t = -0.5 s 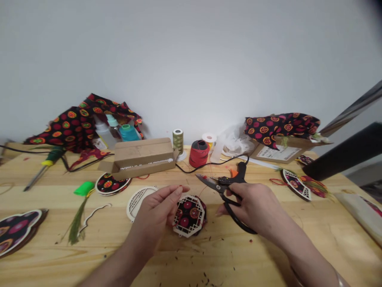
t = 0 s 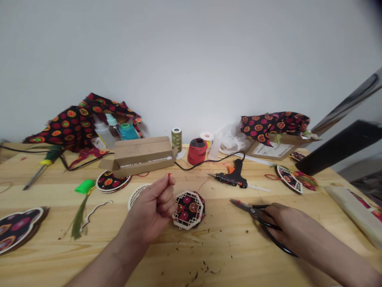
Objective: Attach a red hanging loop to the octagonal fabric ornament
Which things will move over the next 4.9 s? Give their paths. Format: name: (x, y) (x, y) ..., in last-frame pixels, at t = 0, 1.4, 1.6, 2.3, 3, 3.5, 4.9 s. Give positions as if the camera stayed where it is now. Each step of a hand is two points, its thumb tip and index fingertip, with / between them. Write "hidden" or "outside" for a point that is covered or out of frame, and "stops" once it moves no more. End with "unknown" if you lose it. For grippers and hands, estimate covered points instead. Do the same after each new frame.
black-handled scissors: (261, 221) (260, 210) stops
red cord loop: (169, 176) (189, 191) (191, 192) (192, 194) (190, 194) (190, 195) (192, 193)
left hand: (170, 176)/(173, 184) (192, 190)/(198, 205) (194, 192)/(195, 211) (193, 193)/(197, 206) (192, 191)/(194, 207) (193, 191)/(195, 207) (193, 201)/(197, 192)
right hand: (267, 223)/(265, 225) (190, 199)/(189, 199) (192, 197)/(193, 198) (194, 196)/(196, 195) (195, 194)/(188, 187) (195, 194)/(190, 193) (199, 189)/(198, 198)

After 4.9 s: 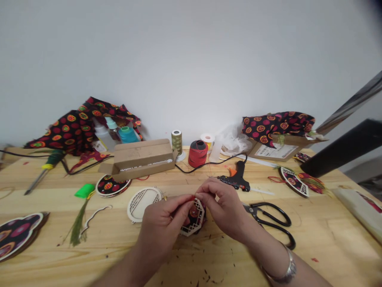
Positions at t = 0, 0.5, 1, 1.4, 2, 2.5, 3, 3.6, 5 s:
black-handled scissors: (264, 218) (264, 218) (264, 218) (262, 218) (232, 228) (211, 217) (212, 216) (227, 216) (262, 221)
red cord loop: (192, 198) (193, 199) (192, 196) (188, 194) (188, 195) (188, 196) (189, 196) (187, 193) (182, 186)
left hand: (193, 206)/(197, 198) (195, 204)/(197, 208) (192, 200)/(192, 205) (188, 197)/(189, 201) (188, 198)/(190, 202) (188, 203)/(192, 201) (188, 202)/(191, 208) (187, 197)/(188, 200) (182, 192)/(184, 196)
right hand: (199, 194)/(199, 204) (199, 195)/(198, 206) (205, 189)/(202, 194) (275, 227)/(264, 210) (236, 239)/(234, 227) (210, 223)/(214, 210) (210, 222)/(215, 210) (226, 221)/(230, 214) (199, 227)/(196, 240)

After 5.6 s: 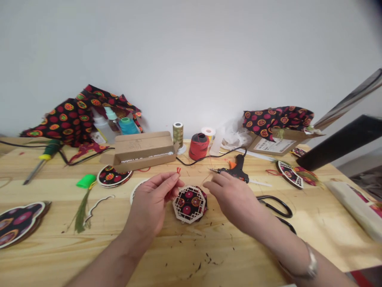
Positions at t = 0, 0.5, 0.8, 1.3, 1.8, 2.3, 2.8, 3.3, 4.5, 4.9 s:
red cord loop: (178, 171) (173, 168) (168, 165) (169, 166) (171, 167) (172, 167) (173, 167) (173, 168) (186, 180) (180, 176)
left hand: (180, 175)/(180, 176) (176, 174)/(176, 174) (171, 170)/(171, 170) (171, 171)/(172, 173) (173, 172)/(174, 173) (174, 173)/(175, 172) (174, 173)/(175, 173) (174, 173)/(175, 172) (187, 183)/(189, 185) (181, 178)/(182, 180)
right hand: (220, 195)/(207, 193) (193, 154)/(187, 152) (189, 157)/(183, 158) (185, 227)/(188, 176) (188, 223)/(189, 177) (192, 219)/(191, 176) (192, 220)/(191, 179) stops

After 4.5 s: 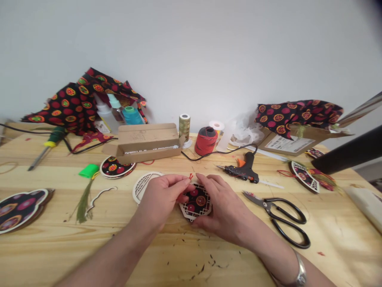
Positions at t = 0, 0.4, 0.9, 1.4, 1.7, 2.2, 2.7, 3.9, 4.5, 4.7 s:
red cord loop: (191, 176) (185, 171) (183, 171) (183, 171) (184, 171) (184, 171) (184, 170) (185, 172) (199, 239) (199, 238)
left hand: (193, 180)/(194, 181) (186, 173)/(187, 176) (185, 173)/(188, 175) (185, 172)/(188, 174) (185, 172)/(188, 174) (185, 172)/(188, 173) (186, 173)/(189, 174) (185, 176)/(189, 180) (185, 231)/(195, 236) (185, 230)/(194, 235)

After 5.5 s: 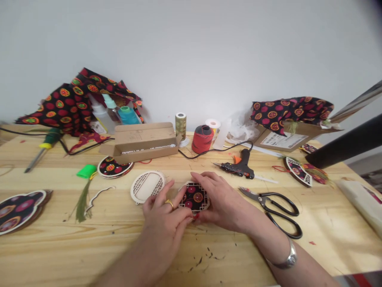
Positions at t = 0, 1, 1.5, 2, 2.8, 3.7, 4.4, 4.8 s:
red cord loop: (195, 218) (195, 214) hidden hidden (176, 211) (185, 217) (189, 220) (188, 219)
thin red thread scrap: hidden (217, 203) (235, 219) (355, 250) stops
left hand: (184, 213)/(192, 218) (188, 210)/(195, 217) (187, 211)/(193, 217) (188, 209)/(192, 217) (174, 210)/(181, 212) (180, 219)/(185, 229) (181, 218)/(186, 228) (181, 216)/(186, 226)
right hand: (197, 219)/(191, 174) (222, 194)/(214, 190) (252, 220)/(256, 233) (354, 203)/(342, 195) (217, 188)/(207, 182) (210, 189)/(205, 180) (205, 211)/(198, 180) (204, 211)/(197, 181)

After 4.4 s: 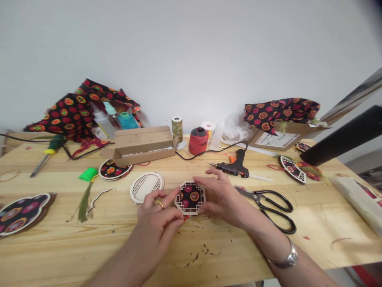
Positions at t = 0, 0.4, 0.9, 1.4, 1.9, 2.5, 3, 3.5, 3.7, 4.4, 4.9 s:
black-handled scissors: (266, 205) (266, 205) (266, 205) (266, 205) (266, 205) (266, 205) (266, 205) (263, 205) (263, 207) (296, 200) (296, 200)
red cord loop: (185, 218) (184, 217) (183, 217) (186, 216) (187, 213) (186, 211) (186, 211) (173, 196) (169, 193) (196, 195) (201, 184)
left hand: (177, 216)/(182, 225) (178, 214)/(183, 223) (176, 215)/(181, 224) (178, 212)/(184, 219) (180, 210)/(184, 218) (181, 211)/(185, 219) (179, 210)/(185, 218) (169, 200)/(172, 201) (166, 197)/(170, 195) (197, 193)/(200, 195) (203, 187)/(203, 195)
right hand: (201, 209)/(193, 180) (200, 209)/(193, 181) (200, 208)/(194, 179) (196, 221)/(193, 181) (196, 218)/(192, 182) (195, 215)/(192, 181) (196, 218)/(193, 179) (271, 209)/(263, 198) (277, 214)/(268, 201) (242, 184)/(232, 178) (210, 170)/(201, 179)

